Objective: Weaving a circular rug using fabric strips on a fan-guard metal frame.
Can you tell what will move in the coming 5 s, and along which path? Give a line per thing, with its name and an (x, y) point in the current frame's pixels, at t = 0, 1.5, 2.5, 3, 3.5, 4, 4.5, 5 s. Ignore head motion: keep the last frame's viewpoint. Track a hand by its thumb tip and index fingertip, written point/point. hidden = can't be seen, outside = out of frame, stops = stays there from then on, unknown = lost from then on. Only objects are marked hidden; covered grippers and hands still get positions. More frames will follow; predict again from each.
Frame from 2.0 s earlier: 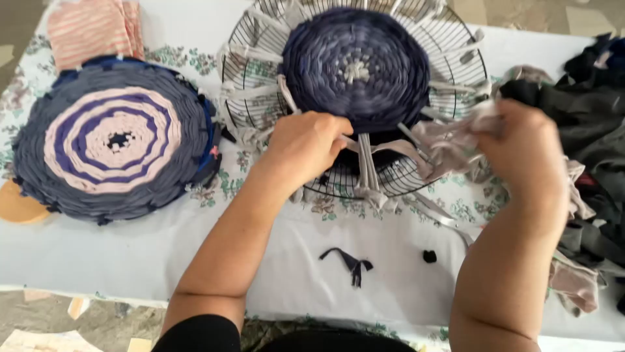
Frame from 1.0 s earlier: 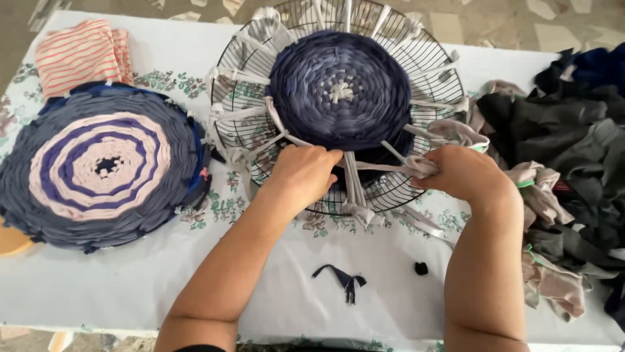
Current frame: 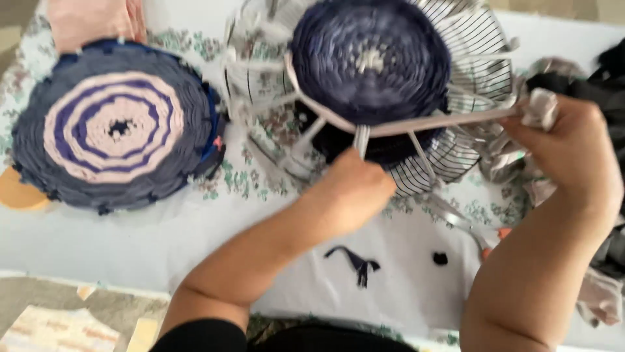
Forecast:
wire fan-guard loom with navy woven rug: (369, 64) (368, 65) (368, 65) (368, 65) (367, 77) (371, 70) stops
pale pink fabric strip: (508, 114) (400, 143) (385, 154) (381, 162) (380, 170) (474, 138) (516, 123) (465, 143)
left hand: (371, 196)/(368, 199) (394, 154)/(404, 133) (375, 165)/(381, 152) (377, 173)/(381, 157) (371, 169)/(372, 164) (400, 184)/(403, 169) (349, 200)/(352, 199) (340, 139)/(333, 126)
right hand: (507, 124)/(513, 124) (425, 160)/(427, 96) (408, 150)/(410, 151) (418, 161)/(412, 159) (374, 184)/(374, 154) (496, 131)/(506, 111) (534, 106)/(542, 107) (464, 147)/(483, 129)

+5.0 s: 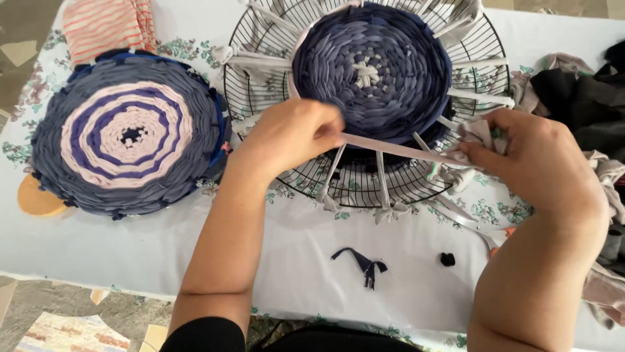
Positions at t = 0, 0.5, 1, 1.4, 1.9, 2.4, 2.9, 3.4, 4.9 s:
wire fan-guard loom with navy woven rug: (366, 75) (363, 76) (363, 76) (365, 79) (358, 67) (353, 72) (353, 72) (354, 75) (359, 79)
pale pink fabric strip: (464, 147) (398, 146) (379, 168) (461, 137) (465, 131) (452, 132) (420, 151) (405, 165) (402, 167)
left hand: (340, 147)/(334, 134) (382, 156)/(395, 133) (374, 157)/(377, 157) (373, 218)/(379, 200) (315, 193)/(322, 150) (372, 152)/(372, 137) (407, 182)/(408, 169) (404, 192)/(383, 180) (367, 205)/(372, 196)
right hand: (464, 150)/(482, 132) (420, 157)/(420, 124) (368, 185)/(374, 156) (476, 117)/(484, 109) (492, 117)/(499, 112) (469, 123)/(479, 115) (421, 146)/(416, 133) (427, 172)/(415, 148) (406, 178)/(401, 134)

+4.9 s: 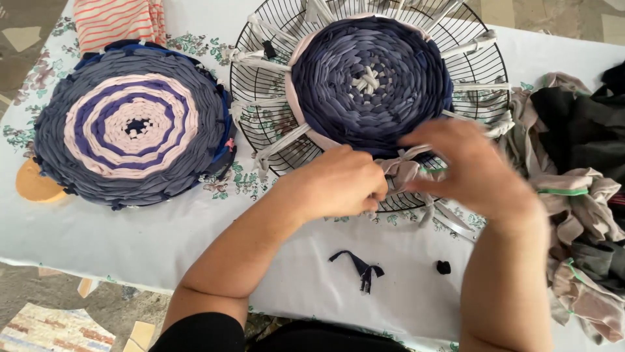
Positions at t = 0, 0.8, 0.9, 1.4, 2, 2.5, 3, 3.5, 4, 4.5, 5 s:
wire fan-guard loom with navy woven rug: (368, 82) (364, 84) (366, 84) (358, 80) (352, 81) (352, 81) (352, 81) (352, 81) (352, 81) (354, 83) (359, 84)
pale pink fabric strip: (405, 171) (429, 175) (422, 174) (421, 170) (419, 172) (421, 158) (407, 154) (388, 175) (378, 174) (473, 107) (460, 128)
left hand: (368, 207)/(374, 199) (390, 215)/(386, 209) (383, 206)/(380, 208) (326, 194)/(319, 175) (401, 147)/(400, 141) (404, 158)/(419, 134) (387, 154)/(402, 135) (388, 170)/(381, 167) (365, 185)/(371, 173) (425, 225)/(443, 211) (357, 204)/(366, 205)
right hand: (409, 183)/(406, 139) (435, 179)/(438, 156) (427, 190)/(433, 173) (425, 179)/(437, 175) (416, 179)/(402, 158) (433, 163)/(441, 129) (416, 172)/(419, 156) (411, 173)/(410, 162) (389, 176)/(387, 164) (501, 109)/(501, 106) (503, 121)/(511, 115)

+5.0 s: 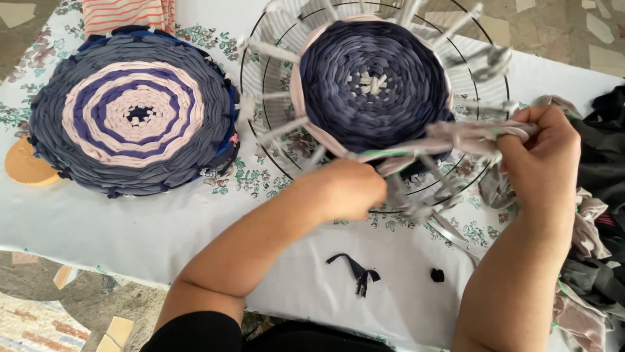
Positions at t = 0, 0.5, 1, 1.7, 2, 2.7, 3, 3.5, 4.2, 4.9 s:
wire fan-guard loom with navy woven rug: (373, 85) (377, 85) (377, 85) (372, 83) (379, 85) (376, 82) (375, 85) (378, 84) (376, 77) (384, 74)
pale pink fabric strip: (464, 137) (465, 146) (387, 171) (425, 167) (475, 144) (462, 162) (440, 173) (406, 177) (515, 139) (508, 127)
left hand: (360, 204)/(368, 205) (404, 152)/(421, 115) (375, 166)/(381, 160) (378, 191)/(377, 185) (404, 215)/(407, 213) (335, 187)/(318, 169) (414, 203)/(427, 163) (383, 172)/(386, 169) (387, 210)/(388, 196) (330, 186)/(333, 195)
right hand: (506, 133)/(514, 128) (515, 156)/(519, 140) (426, 170)/(420, 153) (430, 176)/(431, 164) (487, 135)/(491, 133) (491, 144)/(490, 139) (421, 182)/(428, 156) (412, 185)/(414, 177) (560, 121)/(561, 119) (549, 106)/(550, 108)

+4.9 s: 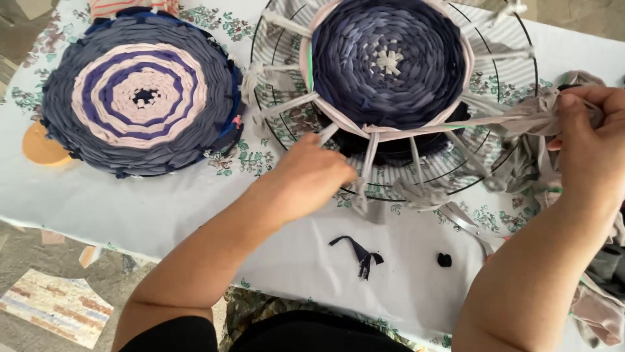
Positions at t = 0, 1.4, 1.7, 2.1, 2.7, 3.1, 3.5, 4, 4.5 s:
pale pink fabric strip: (522, 117) (415, 158) (419, 165) (505, 127) (499, 124) (481, 129) (476, 131) (474, 132) (466, 132)
left hand: (333, 180)/(337, 190) (398, 166)/(396, 165) (403, 174)/(410, 173) (409, 165)/(411, 159) (418, 209)/(419, 206) (400, 223)/(383, 200) (400, 219)/(381, 200) stops
right hand: (568, 95)/(570, 96) (409, 178)/(416, 156) (418, 174)/(418, 155) (523, 118)/(534, 108) (509, 114)/(522, 108) (486, 125)/(502, 113) (477, 128)/(495, 120) (475, 131)/(487, 118) (468, 131)/(478, 122)

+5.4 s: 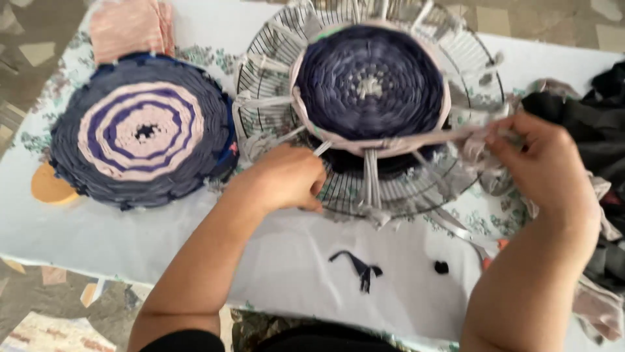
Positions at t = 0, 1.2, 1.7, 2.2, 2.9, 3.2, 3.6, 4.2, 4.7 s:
pale pink fabric strip: (474, 139) (407, 167) (488, 125) (503, 132) (438, 163) (439, 171) (414, 175) (491, 116) (511, 121)
left hand: (315, 214)/(310, 196) (394, 202)/(397, 188) (396, 200)/(391, 200) (371, 205)/(380, 202) (415, 184)/(428, 155) (416, 188)/(410, 181) (389, 193)/(406, 179) (412, 221)/(414, 204) (358, 208)/(371, 202)
right hand: (497, 125)/(495, 121) (420, 177)/(400, 156) (525, 114)/(509, 116) (567, 99)/(548, 98) (440, 159)/(434, 151) (453, 157)/(450, 142) (424, 183)/(415, 155) (517, 94)/(518, 91) (551, 94)/(537, 88)

